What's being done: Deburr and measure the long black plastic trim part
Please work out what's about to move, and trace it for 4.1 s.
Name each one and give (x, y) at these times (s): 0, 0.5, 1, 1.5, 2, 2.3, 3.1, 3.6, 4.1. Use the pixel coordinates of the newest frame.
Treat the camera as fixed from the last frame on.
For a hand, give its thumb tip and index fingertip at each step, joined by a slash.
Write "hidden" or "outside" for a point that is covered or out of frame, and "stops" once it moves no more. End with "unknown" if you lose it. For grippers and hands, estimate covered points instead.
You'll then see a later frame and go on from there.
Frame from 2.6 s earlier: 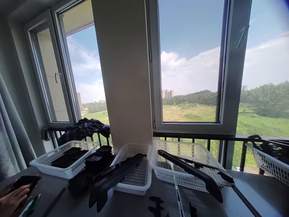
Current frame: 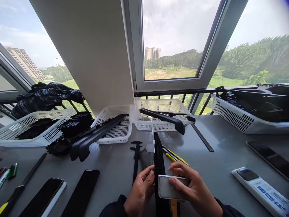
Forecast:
long black plastic trim part: (160, 174) (160, 174) (159, 171) (163, 173) (165, 175) (161, 175) (159, 172) (168, 176) (171, 175)
gray sanding block with white edges: (173, 187) (174, 186) (176, 184) (176, 186) (175, 189) (174, 189) (174, 184) (178, 193) (179, 189)
left hand: (155, 171)/(162, 169) (158, 172)/(165, 180) (158, 172)/(168, 179) (162, 177)/(174, 189) (164, 179)/(169, 194) (158, 174)/(161, 183) (162, 176)/(170, 184) (169, 185)/(176, 196) (173, 190)/(184, 201)
right hand: (169, 177)/(168, 176) (169, 177)/(172, 179) (171, 174)/(174, 180) (171, 175)/(175, 181) (169, 178)/(175, 182) (168, 178)/(173, 181) (170, 175)/(175, 179) (171, 179)/(177, 182) (173, 175)/(179, 182)

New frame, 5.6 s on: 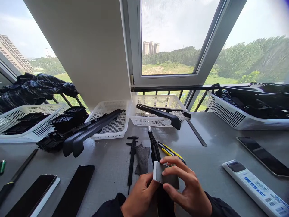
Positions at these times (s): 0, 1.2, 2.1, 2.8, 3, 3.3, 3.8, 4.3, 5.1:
long black plastic trim part: (159, 172) (158, 176) hidden (153, 173) (152, 174) (153, 174) (151, 173) (156, 176) (156, 177)
gray sanding block with white edges: (166, 175) (168, 168) (166, 166) (169, 166) (166, 170) (167, 166) (165, 164) (164, 167) (164, 169)
left hand: (164, 175)/(169, 186) (162, 173)/(166, 175) unknown
right hand: (165, 179)/(164, 177) (168, 173)/(159, 165) (165, 171)/(159, 163) (166, 172)/(159, 163) (167, 175)/(158, 167) (166, 171)/(158, 163) (166, 170)/(157, 161) (166, 174)/(155, 163) (168, 177)/(155, 167)

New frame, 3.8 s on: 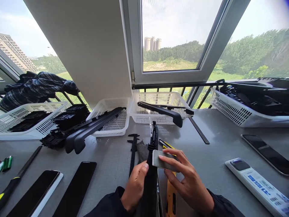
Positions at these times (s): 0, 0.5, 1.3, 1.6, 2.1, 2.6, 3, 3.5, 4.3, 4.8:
long black plastic trim part: (151, 170) (156, 173) (157, 174) (161, 175) (151, 171) (148, 168) (151, 168) (150, 169) (151, 169) (153, 168)
gray sanding block with white edges: (166, 161) (164, 165) (165, 166) (164, 166) (165, 169) (170, 188) (173, 186) (170, 185) (168, 191) (167, 192)
left hand: (150, 161)/(158, 165) (153, 164)/(162, 168) (155, 166)/(164, 172) (159, 170)/(164, 184) (149, 161)/(146, 178) (144, 157)/(142, 170) (146, 160)/(145, 176) (146, 161)/(147, 173) (147, 163)/(146, 159) (147, 163)/(147, 160)
right hand: (167, 168)/(158, 159) (167, 171)/(156, 161) (169, 174)/(155, 164) (164, 177)/(154, 163) (166, 176)/(156, 165) (166, 176)/(160, 173) (169, 173)/(164, 178) (165, 174)/(162, 179) (162, 178)/(159, 183) (161, 181)/(159, 186)

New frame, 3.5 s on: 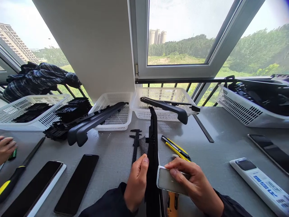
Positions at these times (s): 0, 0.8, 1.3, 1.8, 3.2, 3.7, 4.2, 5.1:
long black plastic trim part: (153, 164) (153, 164) (155, 164) (158, 162) (158, 160) (163, 162) (157, 162) (154, 164)
gray sanding block with white edges: (173, 181) (170, 186) (170, 188) (170, 184) (178, 178) (179, 172) (173, 184) (169, 190)
left hand: (149, 157)/(149, 168) (149, 159)/(148, 154) (149, 158)/(148, 155) (151, 162)/(151, 158) (155, 163)/(162, 174) (158, 164)/(163, 174) (155, 160)/(161, 170) (150, 158)/(154, 159)
right hand: (168, 170)/(164, 175) (164, 174)/(161, 178) (164, 177)/(162, 181) (167, 171)/(165, 176) (174, 164)/(173, 170) (174, 162)/(173, 169) (168, 170)/(168, 177) (163, 178)/(162, 184)

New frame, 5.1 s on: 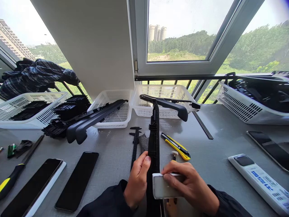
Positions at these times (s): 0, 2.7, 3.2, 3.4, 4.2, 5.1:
gray sanding block with white edges: (168, 186) (168, 197) (167, 181) (163, 183) (165, 189) (166, 175)
right hand: (162, 174)/(161, 179) (163, 188)/(163, 189) (161, 179)/(162, 174) (155, 196)/(158, 175) (162, 200)/(157, 180) (161, 181)/(161, 164)

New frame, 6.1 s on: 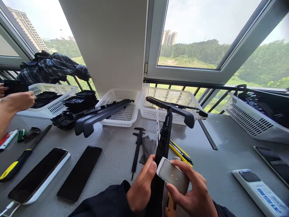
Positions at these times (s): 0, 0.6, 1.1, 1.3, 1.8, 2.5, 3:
gray sanding block with white edges: (173, 175) (170, 175) (174, 168) (174, 171) (175, 172) (173, 174) (172, 173)
left hand: (153, 160)/(162, 156) (154, 159)/(160, 155) (157, 160)/(164, 157) (157, 162)/(164, 157) (165, 169)/(168, 159) (173, 189)/(173, 168) (166, 190)/(173, 172)
right hand: (167, 185)/(169, 166) (167, 179)/(164, 162) (171, 171)/(169, 158) (171, 175)/(169, 160) (170, 174)/(169, 159) (168, 178)/(168, 159) (168, 176)/(166, 157)

